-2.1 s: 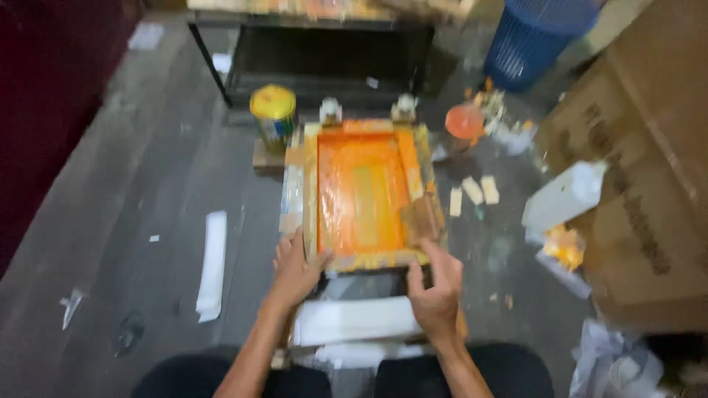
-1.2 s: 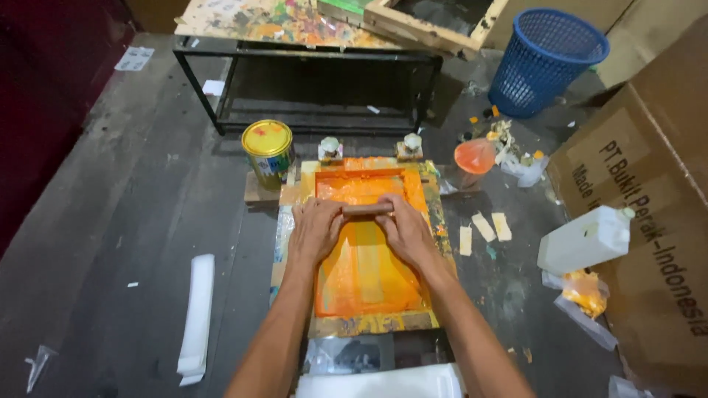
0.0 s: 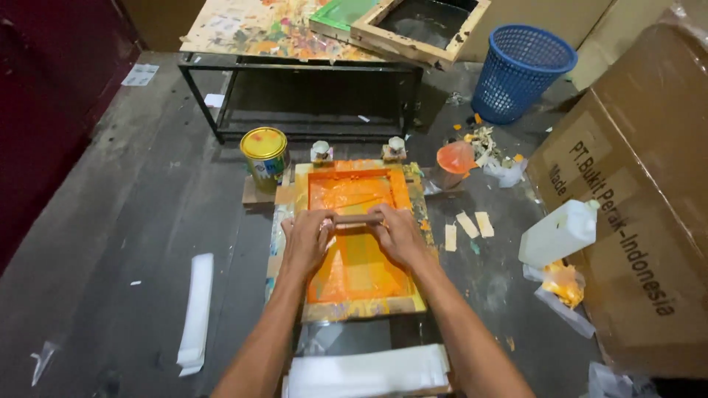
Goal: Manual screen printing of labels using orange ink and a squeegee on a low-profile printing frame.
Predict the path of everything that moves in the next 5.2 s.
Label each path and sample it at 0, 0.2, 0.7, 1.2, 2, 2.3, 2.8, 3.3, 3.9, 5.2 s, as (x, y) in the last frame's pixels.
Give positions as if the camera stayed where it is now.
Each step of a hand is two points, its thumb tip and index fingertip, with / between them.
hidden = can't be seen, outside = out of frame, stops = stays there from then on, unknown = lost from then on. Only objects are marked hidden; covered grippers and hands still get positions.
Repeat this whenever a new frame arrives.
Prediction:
wooden squeegee: (355, 220) (352, 198) (356, 240) (356, 271) (353, 229) (354, 276) (356, 232) (352, 221) (358, 274) (361, 274)
left hand: (328, 226)/(336, 221) (325, 205)/(330, 204) (331, 249)/(334, 247) (330, 282)/(334, 276) (329, 233)/(334, 231) (329, 283)/(330, 286) (330, 237)/(334, 238) (325, 226)/(332, 226) (333, 279)/(333, 282) (334, 281)/(336, 279)
right hand: (376, 226)/(373, 222) (370, 205)/(370, 201) (374, 246)/(374, 241) (374, 275)/(371, 268) (376, 234)/(369, 227) (375, 276)/(371, 276) (376, 239)/(371, 229) (372, 226)/(367, 221) (376, 275)/(375, 273) (379, 277)/(372, 270)

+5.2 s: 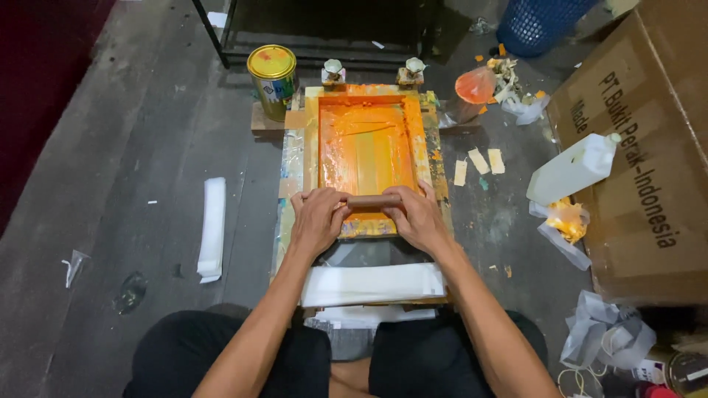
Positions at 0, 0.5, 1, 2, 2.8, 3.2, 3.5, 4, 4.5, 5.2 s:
wooden squeegee: (373, 201) (369, 162) (366, 161) (358, 135) (370, 208) (365, 175) (363, 138) (361, 185) (365, 195) (359, 150)
left hand: (347, 208)/(349, 206) (346, 168)/(353, 158) (342, 164)/(349, 157) (336, 140)/(341, 130) (344, 214)/(349, 209) (340, 180)/(346, 172) (339, 141)/(345, 135) (338, 188)/(342, 183) (338, 202)/(343, 198) (334, 152)/(339, 146)
right hand: (390, 205)/(384, 197) (390, 163)/(382, 158) (382, 166)/(380, 158) (378, 138)/(369, 130) (387, 212)/(386, 209) (388, 176)/(380, 168) (385, 142)/(376, 135) (381, 188)/(377, 183) (383, 202)/(380, 196) (371, 159)/(375, 150)

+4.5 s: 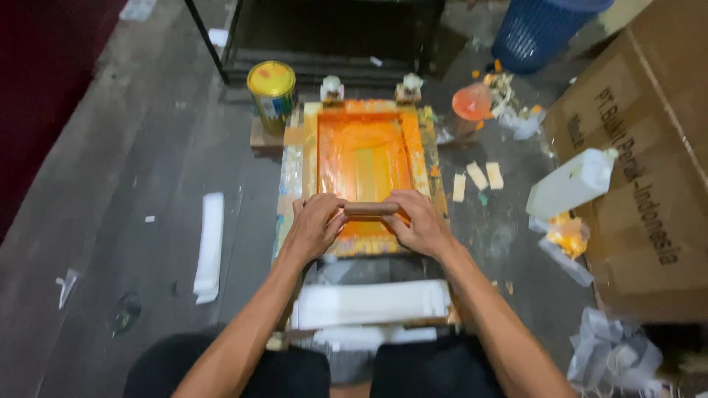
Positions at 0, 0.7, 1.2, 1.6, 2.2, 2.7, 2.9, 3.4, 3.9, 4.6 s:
wooden squeegee: (370, 209) (362, 155) (364, 226) (362, 175) (362, 172) (366, 223) (360, 211) (359, 135) (360, 202) (361, 162)
left hand: (342, 216)/(347, 213) (338, 166)/(343, 159) (338, 230)/(339, 227) (338, 184)/(343, 174) (337, 182)/(341, 173) (340, 226)/(342, 220) (335, 215)/(339, 212) (337, 150)/(341, 144) (335, 210)/(338, 203) (337, 175)/(341, 166)
right hand: (387, 216)/(384, 210) (374, 173)/(378, 164) (375, 229)/(381, 220) (381, 184)/(375, 170) (373, 186)/(376, 175) (377, 225)/(379, 214) (382, 217)/(378, 207) (378, 149)/(373, 140) (373, 208)/(376, 202) (374, 173)/(373, 162)

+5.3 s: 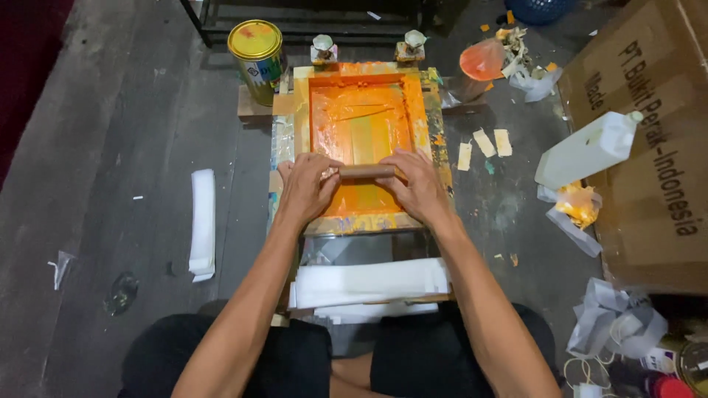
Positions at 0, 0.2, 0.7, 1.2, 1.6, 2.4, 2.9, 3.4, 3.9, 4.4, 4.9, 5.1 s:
wooden squeegee: (365, 172) (369, 199) (405, 181) (434, 182) stops
orange-inked screen printing frame: (362, 148) (362, 148) (362, 148) (365, 155) (366, 155) (365, 122) (374, 111) (374, 110) (371, 128) (367, 151) (376, 144) (376, 144)
white label strip: hidden hidden hidden hidden hidden (366, 205) (366, 205) (361, 211) (349, 274) (394, 261) (330, 204) (253, 208)
left hand: (337, 177)/(340, 168) (339, 211)/(343, 203) (335, 214)/(322, 188) (341, 244)/(296, 181) (331, 252)/(304, 197) (316, 191)/(279, 146) (316, 172)/(276, 128) (317, 173)/(278, 130) (318, 208)/(281, 159) (322, 252)/(297, 208) (295, 209)/(302, 228) (255, 196)/(268, 201)
right hand: (380, 177)/(379, 166) (383, 209)/(384, 192) (410, 200)/(419, 192) (430, 191)/(440, 207) (434, 200)/(450, 201) (372, 263)/(373, 258) (366, 251)/(368, 232) (363, 254)/(365, 237) (407, 253)/(394, 264) (460, 245)/(452, 235) (376, 221)/(371, 216) (270, 232)/(248, 227)

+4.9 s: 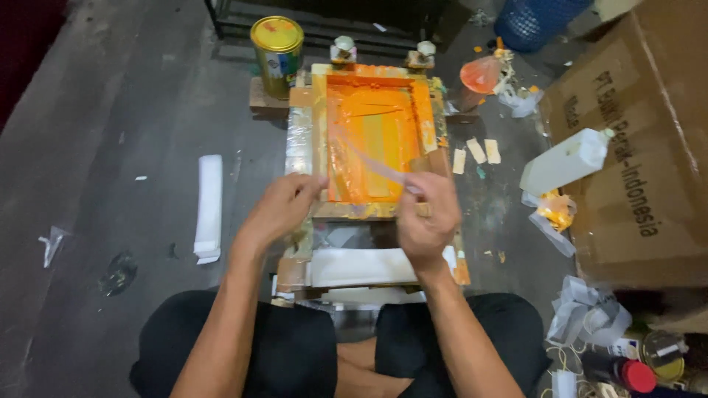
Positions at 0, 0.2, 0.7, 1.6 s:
white label strip: (373, 161) (291, 168) (193, 181) (202, 189)
left hand: (321, 177)/(321, 198) (283, 163)/(291, 171) (194, 191)/(200, 193) (199, 197)/(203, 205)
right hand: (405, 183)/(402, 178) (304, 192)/(288, 183) (209, 185)/(216, 176) (215, 209)/(217, 200)

